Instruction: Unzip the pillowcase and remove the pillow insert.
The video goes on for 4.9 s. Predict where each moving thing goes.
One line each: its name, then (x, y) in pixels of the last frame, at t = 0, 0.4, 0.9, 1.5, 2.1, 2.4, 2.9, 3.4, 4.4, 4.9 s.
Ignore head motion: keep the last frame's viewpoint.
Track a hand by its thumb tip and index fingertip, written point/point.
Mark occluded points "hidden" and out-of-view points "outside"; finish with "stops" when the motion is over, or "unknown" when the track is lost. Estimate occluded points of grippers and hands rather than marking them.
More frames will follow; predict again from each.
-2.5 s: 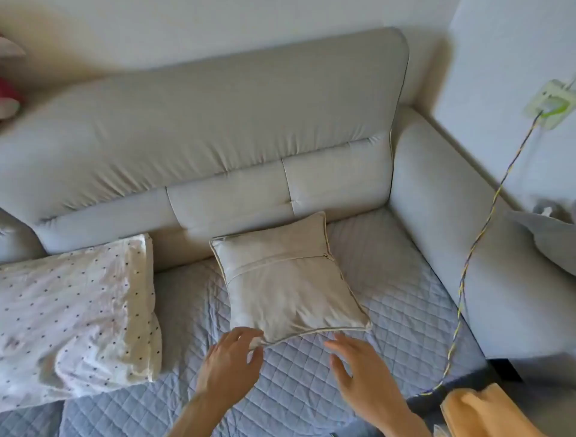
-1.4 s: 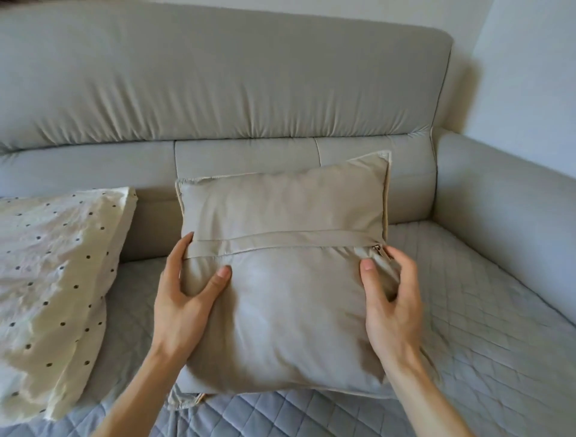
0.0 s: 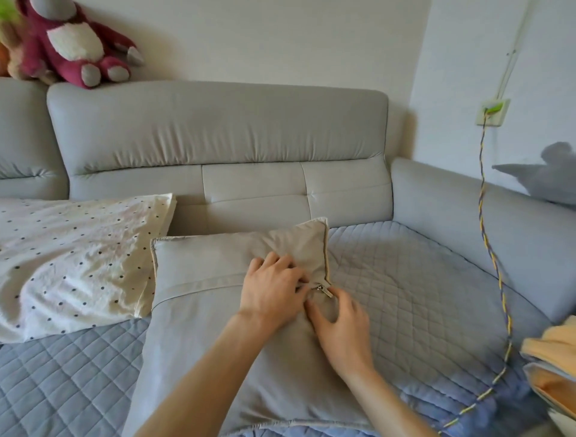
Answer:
beige and orange zippered pillowcase: (229, 311) (271, 343) (270, 355) (252, 311) (228, 328) (263, 332) (240, 335) (218, 340) (231, 311) (237, 330)
white pillow insert: hidden hidden hidden hidden hidden hidden hidden (216, 297) (260, 257) (269, 274)
left hand: (311, 280)/(306, 278) (309, 264)/(301, 267) (311, 271)/(305, 271) (300, 296)/(290, 291) (286, 278)/(279, 287) (247, 277)/(242, 279) (203, 294)/(203, 302) (140, 316)/(135, 303) (160, 288)/(160, 300) (157, 301)/(157, 317)
right hand: (309, 300)/(328, 289) (321, 299)/(326, 299) (312, 298)/(307, 303) (312, 311)/(301, 293) (308, 307)/(300, 288) (303, 305)/(304, 277) (267, 303)/(270, 278) (239, 286)/(243, 287) (168, 263)/(176, 251) (185, 268)/(187, 272)

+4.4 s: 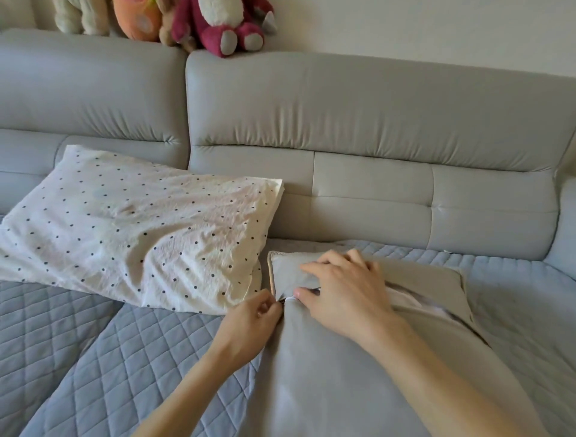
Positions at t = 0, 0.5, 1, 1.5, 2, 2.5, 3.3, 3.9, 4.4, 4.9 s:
beige and orange zippered pillowcase: (360, 365) (378, 410) outside outside outside outside outside outside outside outside
white pillow insert: (409, 305) (442, 349) (382, 376) (443, 431) outside outside outside outside outside outside
left hand: (275, 303)/(274, 318) (280, 329)/(277, 348) outside (449, 378)/(426, 323) (408, 395)/(385, 321) (395, 339)/(389, 313) (397, 353)/(393, 297) (359, 296)/(384, 291) (443, 343)/(404, 327) (410, 342)/(403, 297)
right hand: (295, 282)/(299, 264) (326, 306)/(323, 307) outside/(510, 405) outside/(563, 375) (404, 390)/(404, 374) (400, 407)/(396, 336) outside/(414, 405) outside outside/(497, 387) (395, 388)/(415, 344)

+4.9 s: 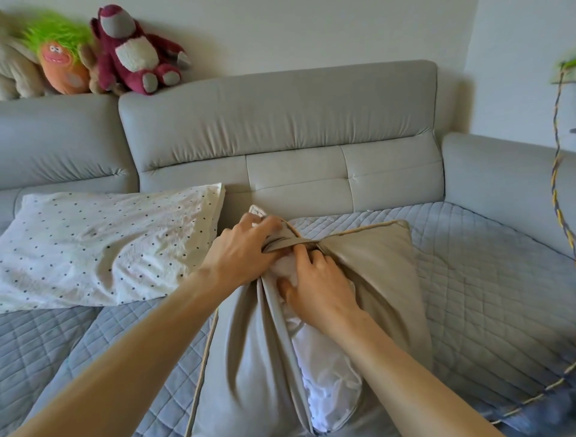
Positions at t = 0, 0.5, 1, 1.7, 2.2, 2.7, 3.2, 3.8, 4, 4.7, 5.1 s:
beige and orange zippered pillowcase: (270, 342) (264, 337) (301, 339) (390, 379) (371, 357) (400, 387) (362, 358) (349, 360) (369, 376) (310, 324) (298, 352)
white pillow insert: (320, 351) (317, 339) (356, 307) (365, 310) (318, 316) (369, 302) (363, 288) (358, 284) (354, 291) (410, 280) (382, 294)
left hand: (285, 247)/(281, 224) (276, 237)/(272, 244) (321, 258)/(297, 230) (347, 246)/(342, 231) (277, 253)/(281, 241) (329, 238)/(328, 238) (352, 207)/(347, 211) (331, 210)/(331, 214) (320, 208)/(316, 215) (361, 176)/(366, 183) (307, 230)/(297, 211)
right hand: (283, 278)/(295, 251) (310, 280)/(307, 280) (361, 249)/(364, 253) (357, 234)/(383, 181) (309, 252)/(331, 260) (407, 267)/(430, 270) (348, 244)/(388, 235) (347, 227)/(364, 239) (357, 259)/(380, 279) (347, 210)/(379, 169) (337, 240)/(348, 224)

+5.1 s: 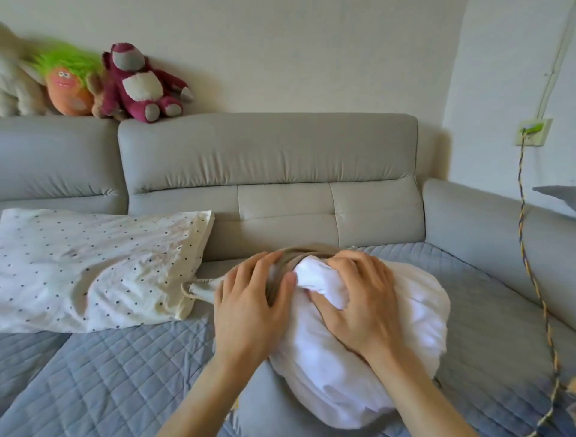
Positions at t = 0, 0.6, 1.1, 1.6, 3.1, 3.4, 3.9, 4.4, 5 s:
beige and orange zippered pillowcase: (270, 401) (277, 407) (323, 368) (324, 332) (257, 296) (262, 293) (264, 297) (304, 296) (296, 291)
white pillow insert: (356, 342) (347, 341) (355, 280) (322, 246) (335, 291) (344, 308) (351, 306) (389, 324) (389, 324)
left hand: (288, 274)/(279, 253) (267, 259)/(274, 263) (271, 260)/(288, 259) (300, 324)/(249, 295) (254, 260)/(234, 235) (236, 296)/(202, 302) (225, 280)/(221, 274) (299, 289)/(279, 256) (319, 298)/(315, 274)
right hand: (315, 286)/(326, 270) (285, 279)/(305, 272) (358, 220)/(368, 205) (352, 274)/(383, 259) (309, 334)/(329, 321) (321, 334)/(348, 322) (347, 341)/(350, 332) (416, 341)/(451, 285) (339, 336)/(338, 328)

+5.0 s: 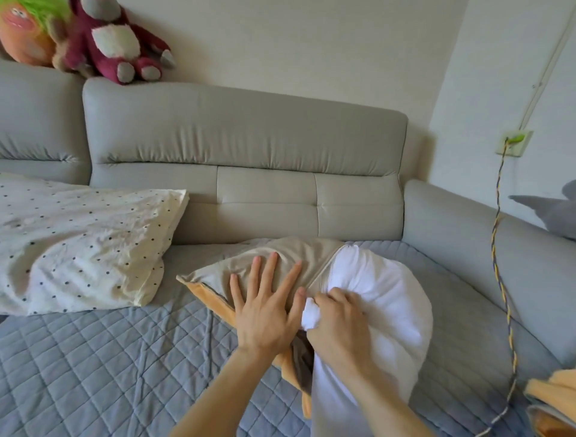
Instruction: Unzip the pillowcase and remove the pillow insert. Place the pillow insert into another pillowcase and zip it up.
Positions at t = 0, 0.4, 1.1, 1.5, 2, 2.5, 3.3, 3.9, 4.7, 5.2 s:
beige and orange zippered pillowcase: (275, 279) (275, 297) (264, 301) (276, 311) (278, 293) (264, 313) (242, 357) (202, 330) (240, 359) (230, 368)
white pillow insert: (369, 320) (379, 327) (385, 333) (381, 350) (360, 372) (372, 366) (392, 373) (389, 361) (430, 346) (385, 319)
left hand: (299, 289)/(297, 263) (237, 279)/(231, 285) (230, 269)/(214, 281) (306, 281)/(289, 253) (289, 305)/(271, 296) (295, 245)/(286, 248) (289, 253)/(276, 254) (202, 246)/(192, 256) (213, 311)/(169, 275) (186, 316)/(176, 292)
right hand: (315, 329)/(315, 321) (352, 342)/(353, 328) (390, 351)/(389, 340) (339, 351)/(363, 348) (345, 293)/(362, 294) (375, 315)/(388, 330) (286, 299)/(327, 234) (392, 272)/(405, 268) (384, 333)/(368, 298) (275, 307)/(286, 285)

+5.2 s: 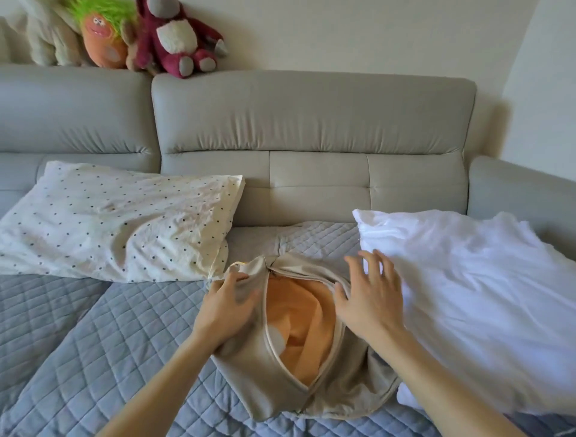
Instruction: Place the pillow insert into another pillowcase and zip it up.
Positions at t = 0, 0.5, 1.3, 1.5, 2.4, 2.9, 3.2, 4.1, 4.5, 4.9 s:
beige and orange zippered pillowcase: (297, 338) (287, 345) (279, 361) (280, 362) (246, 272) (235, 333) (238, 327) (238, 307) (136, 289) outside
left hand: (256, 289)/(245, 268) (247, 309)/(246, 302) (282, 286)/(262, 316) (283, 283)/(262, 308) (169, 182)/(167, 195) (164, 268)/(137, 269) (197, 419)/(191, 366) (217, 321)/(215, 290) (102, 292)/(103, 265) outside
right hand: (338, 286)/(348, 265) (271, 282)/(278, 285) (289, 307)/(285, 300) (291, 300)/(291, 301) (342, 280)/(344, 284) (334, 295)/(340, 279) outside/(296, 374) (272, 323)/(288, 283) (197, 304)/(192, 292) (30, 291)/(44, 279)

